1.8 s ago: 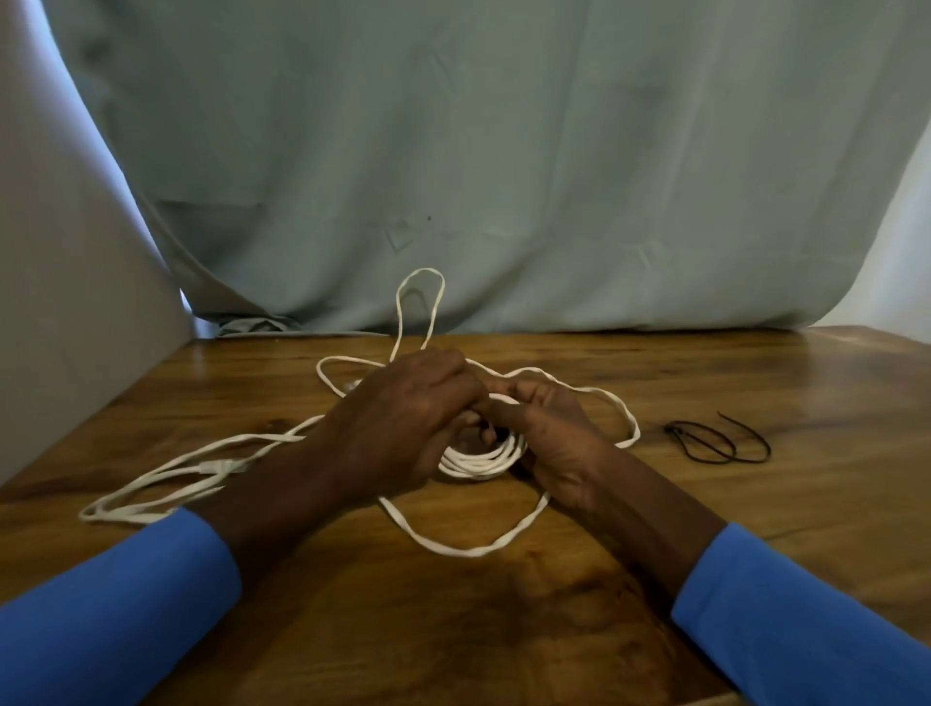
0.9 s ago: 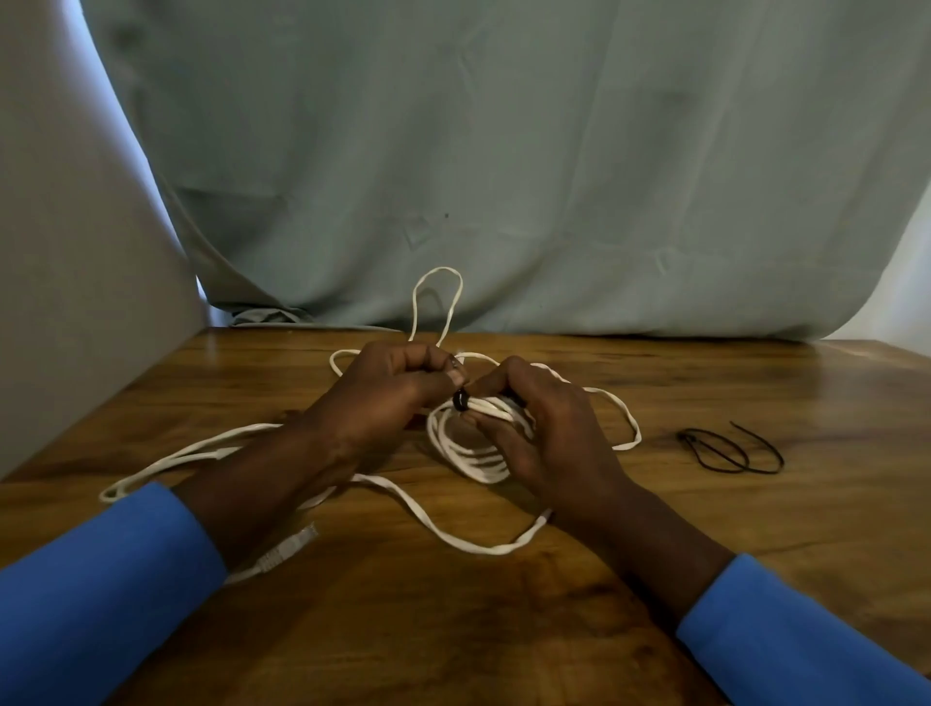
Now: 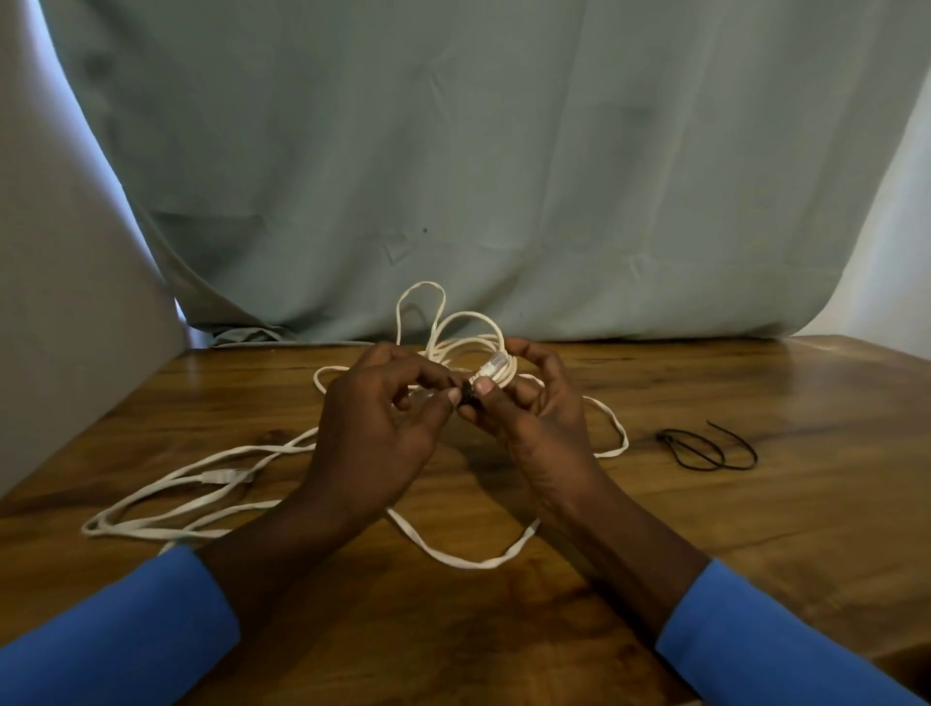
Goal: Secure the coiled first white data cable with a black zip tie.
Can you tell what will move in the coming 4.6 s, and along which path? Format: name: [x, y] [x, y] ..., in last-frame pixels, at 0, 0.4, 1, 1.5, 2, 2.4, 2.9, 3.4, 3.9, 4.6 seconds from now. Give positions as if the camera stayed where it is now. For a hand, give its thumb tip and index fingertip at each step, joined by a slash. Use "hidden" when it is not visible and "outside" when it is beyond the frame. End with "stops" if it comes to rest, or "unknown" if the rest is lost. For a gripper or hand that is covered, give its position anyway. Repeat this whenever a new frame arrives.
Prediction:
white data cable: [474, 354] [475, 343] [495, 354] [499, 371] [489, 373] [497, 377] [481, 389] [453, 444] [456, 451] [482, 472]
left hand: [452, 394]/[458, 381] [458, 380]/[465, 360] [472, 393]/[485, 373] [476, 401]/[451, 402] [471, 405]/[434, 407] [473, 397]/[458, 390] [465, 403]/[467, 376] [448, 398]/[452, 392] [458, 403]/[458, 393] [474, 429]/[474, 427]
right hand: [474, 383]/[499, 346] [479, 377]/[504, 338] [489, 375]/[517, 346] [488, 374]/[510, 354] [480, 379]/[502, 359] [479, 379]/[503, 359] [474, 384]/[487, 371] [469, 401]/[474, 367] [467, 400]/[468, 391] [477, 378]/[470, 383]

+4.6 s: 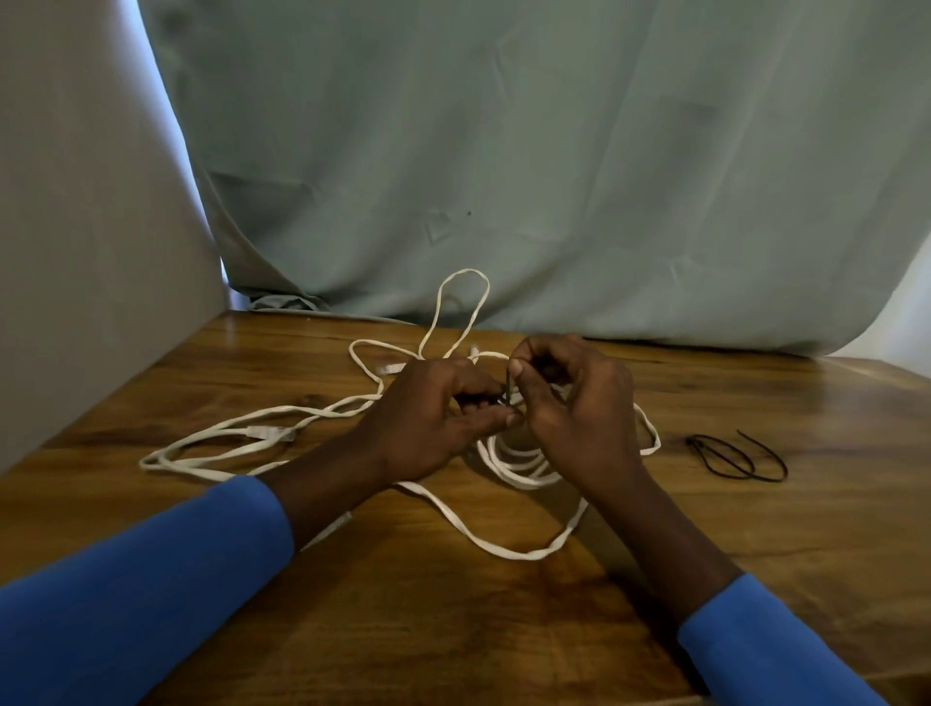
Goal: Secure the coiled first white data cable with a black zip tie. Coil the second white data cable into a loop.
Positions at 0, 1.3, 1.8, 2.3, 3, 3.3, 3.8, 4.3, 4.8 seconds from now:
white data cable: [516, 454] [643, 368] [686, 390] stops
black zip tie: [508, 390] hidden [697, 387] hidden hidden hidden hidden hidden hidden
white data cable: [535, 555] [535, 555] [535, 555] [535, 555] [521, 507] [570, 418] [522, 391] [532, 363] [422, 247]
left hand: [512, 411]/[511, 409] [567, 457]/[578, 403] [571, 494]/[571, 476] [565, 427]/[557, 433] [486, 480]/[484, 476] [492, 395]/[473, 397] [310, 305]/[306, 348] [385, 297]/[375, 324] [437, 262]/[416, 223]
right hand: [520, 362]/[513, 366] [666, 357]/[663, 364] [710, 386]/[711, 392] [647, 398]/[639, 402] [552, 485]/[540, 509] [612, 439]/[570, 467] [585, 426]/[576, 425] [349, 369]/[367, 335] [444, 269]/[410, 282]

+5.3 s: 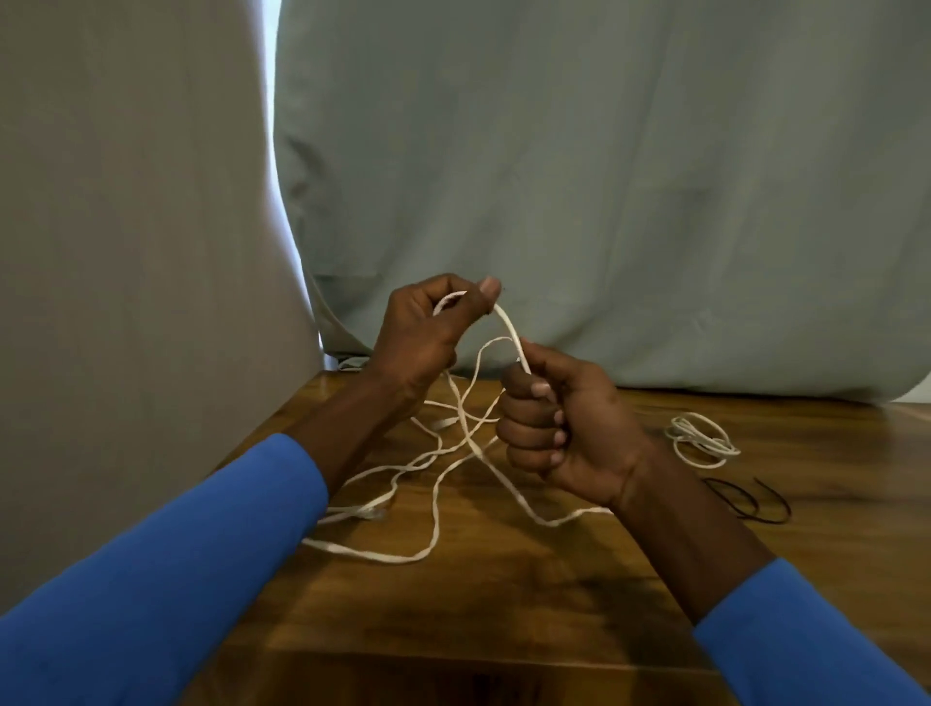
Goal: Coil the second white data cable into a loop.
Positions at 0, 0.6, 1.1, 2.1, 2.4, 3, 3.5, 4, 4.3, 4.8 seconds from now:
white data cable: [509, 328] [570, 380] [507, 381] [501, 425] [521, 403] [559, 422] [556, 444] [510, 398] [506, 438] [504, 436]
left hand: [490, 283]/[483, 315] [545, 387]/[546, 386] [512, 384]/[508, 372] [496, 374]/[505, 417] [514, 400]/[525, 415] [546, 488]/[544, 482] [544, 480]/[546, 499] [515, 401]/[520, 402] [517, 408]/[528, 422] [512, 411]/[518, 420]
right hand: [518, 346]/[546, 393] [624, 271]/[594, 277] [518, 383]/[524, 426] [524, 382]/[552, 417] [558, 379]/[580, 415] [614, 369]/[604, 396] [583, 381]/[566, 400] [531, 380]/[528, 423] [525, 391]/[549, 425] [531, 396]/[543, 419]

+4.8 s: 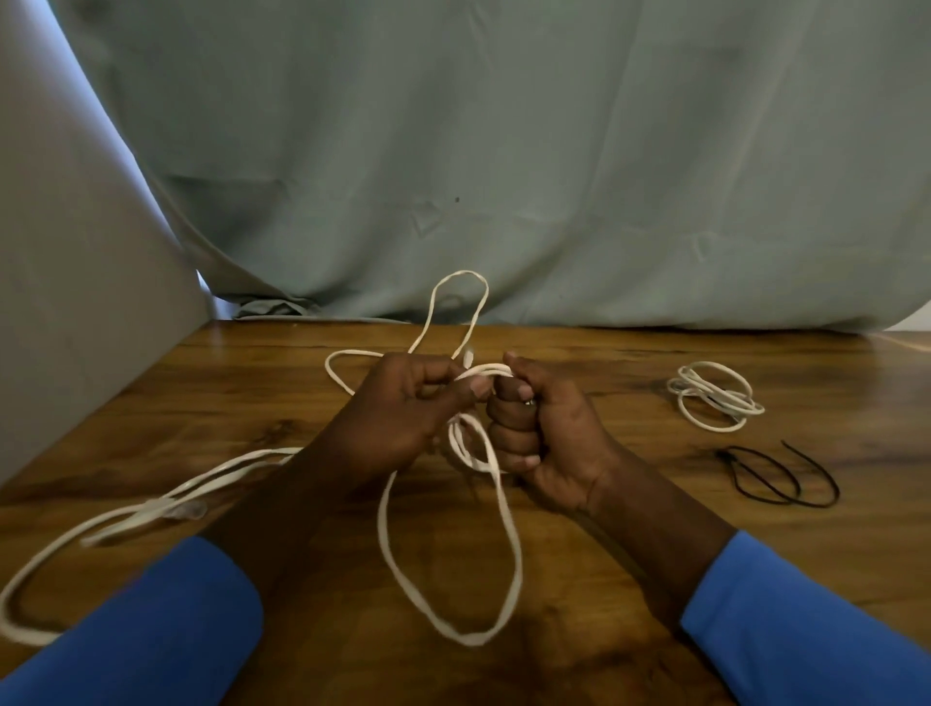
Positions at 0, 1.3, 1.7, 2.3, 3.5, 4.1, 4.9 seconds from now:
white data cable: [471, 425] [558, 377] [519, 346] [490, 419] [440, 450] [431, 447] [631, 357]
left hand: [480, 381]/[490, 393] [482, 423]/[515, 411] [511, 412]/[541, 405] [516, 378]/[507, 367] [455, 310]/[438, 418] [422, 284]/[386, 370] [558, 469]/[533, 468]
right hand: [506, 356]/[529, 394] [596, 328]/[597, 359] [537, 329]/[526, 379] [510, 347]/[478, 377] [459, 372]/[445, 419] [440, 382]/[454, 438] [682, 332]/[673, 349]

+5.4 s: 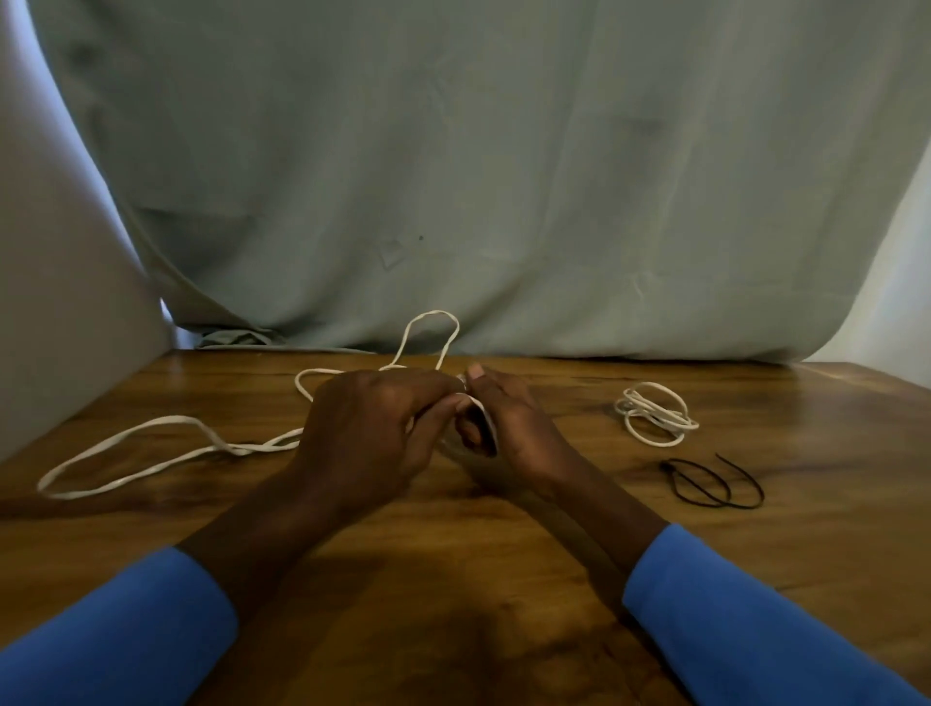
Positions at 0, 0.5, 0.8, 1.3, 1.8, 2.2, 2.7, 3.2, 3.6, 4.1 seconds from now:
white data cable: [480, 410] [445, 441] [448, 444] [450, 413] [454, 424] [502, 385] [488, 385] [483, 396] [490, 393] [460, 403]
left hand: [462, 393]/[469, 391] [452, 368]/[451, 395] [459, 377]/[459, 419] [441, 371]/[450, 400] [450, 375]/[457, 404] [455, 383]/[458, 364] [453, 412]/[459, 431] [477, 462]/[492, 466] [515, 475]/[512, 481] [480, 435]/[477, 456]
right hand: [473, 362]/[460, 407] [468, 358]/[483, 415] [483, 350]/[474, 407] [480, 347]/[458, 395] [489, 357]/[487, 397] [550, 348]/[549, 377] [544, 329]/[527, 369] [527, 349]/[511, 385] [531, 344]/[517, 386] [490, 354]/[467, 394]

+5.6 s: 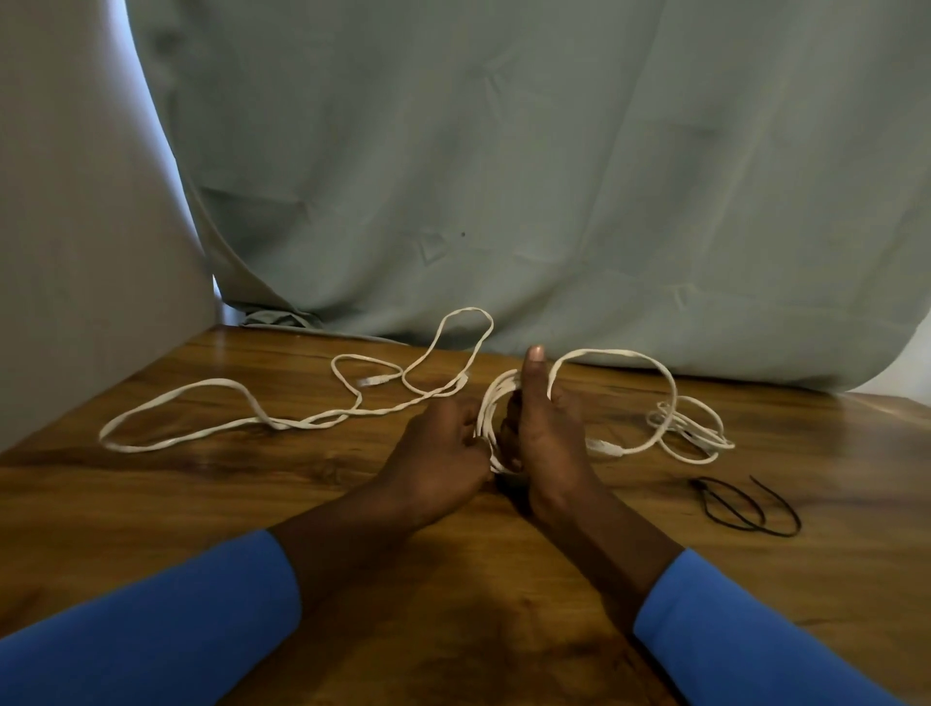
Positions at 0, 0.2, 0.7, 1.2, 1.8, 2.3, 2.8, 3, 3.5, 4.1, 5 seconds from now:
white data cable: [498, 415] [490, 401] [515, 406] [523, 412] [505, 408] [503, 442] [506, 459] [494, 464] [505, 456] [526, 412] [585, 377]
left hand: [507, 448]/[527, 415] [490, 433]/[513, 431] [493, 447]/[514, 425] [523, 425]/[492, 444] [517, 385]/[497, 418] [519, 396]/[499, 388] [515, 414]/[502, 407] [490, 384]/[512, 336] [496, 385]/[474, 377] [502, 388]/[518, 375] [485, 390]/[504, 424]
right hand: [533, 346]/[492, 398] [529, 343]/[491, 406] [582, 346]/[543, 412] [577, 346]/[554, 400] [536, 346]/[509, 407] [536, 363]/[512, 421] [528, 368]/[510, 429] [501, 361]/[515, 431] [511, 348]/[517, 434] [575, 340]/[570, 397] [669, 331]/[634, 373]

